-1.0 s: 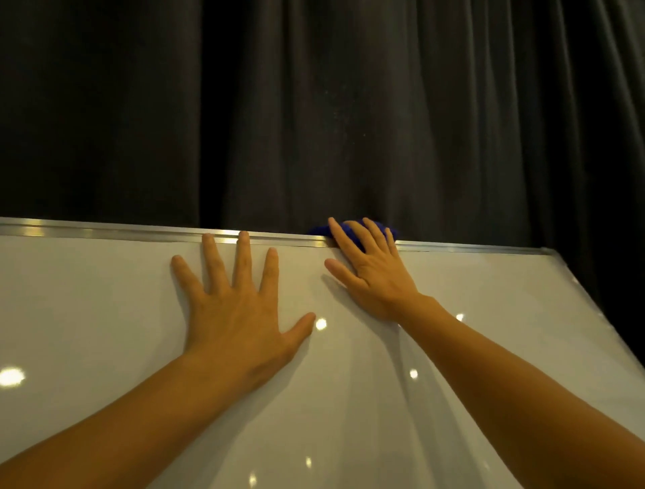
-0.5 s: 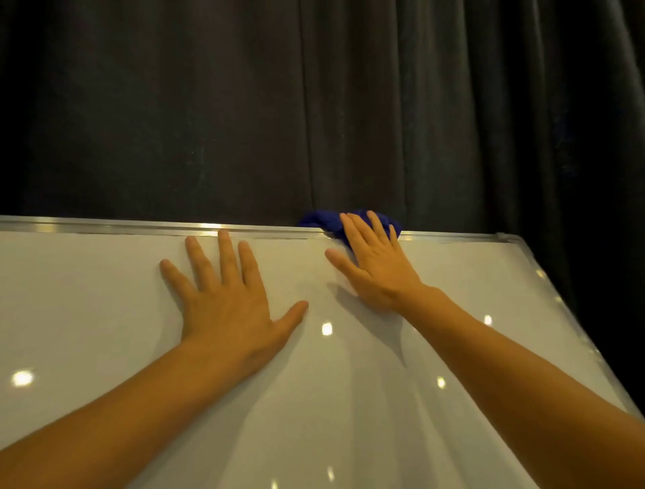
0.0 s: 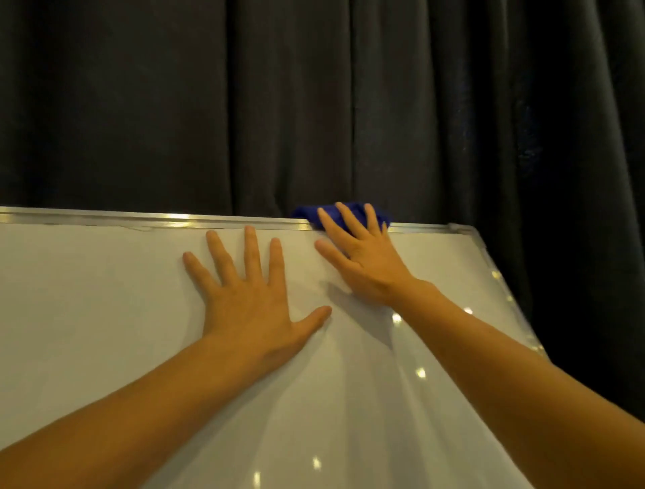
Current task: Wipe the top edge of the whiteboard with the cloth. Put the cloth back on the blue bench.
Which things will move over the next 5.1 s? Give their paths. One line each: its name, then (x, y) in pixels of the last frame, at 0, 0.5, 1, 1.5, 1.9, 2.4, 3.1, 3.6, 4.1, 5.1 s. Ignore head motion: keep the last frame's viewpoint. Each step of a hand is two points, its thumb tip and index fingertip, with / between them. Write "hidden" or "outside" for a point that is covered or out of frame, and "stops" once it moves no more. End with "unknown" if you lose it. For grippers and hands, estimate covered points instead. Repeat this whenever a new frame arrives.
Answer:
blue cloth: (343, 216) (339, 216) (385, 219) (470, 222) (509, 299) (577, 383) outside hidden hidden outside
left hand: (326, 301)/(273, 232) (355, 304)/(303, 237) (438, 318)/(387, 259) (478, 322)/(429, 260) (506, 339)/(452, 274) (576, 407)/(538, 345) outside unknown
right hand: (319, 245)/(320, 209) (318, 256)/(321, 217) (370, 265)/(365, 226) (457, 245)/(464, 221) (498, 335)/(493, 298) (568, 406)/(558, 388) outside outside unknown

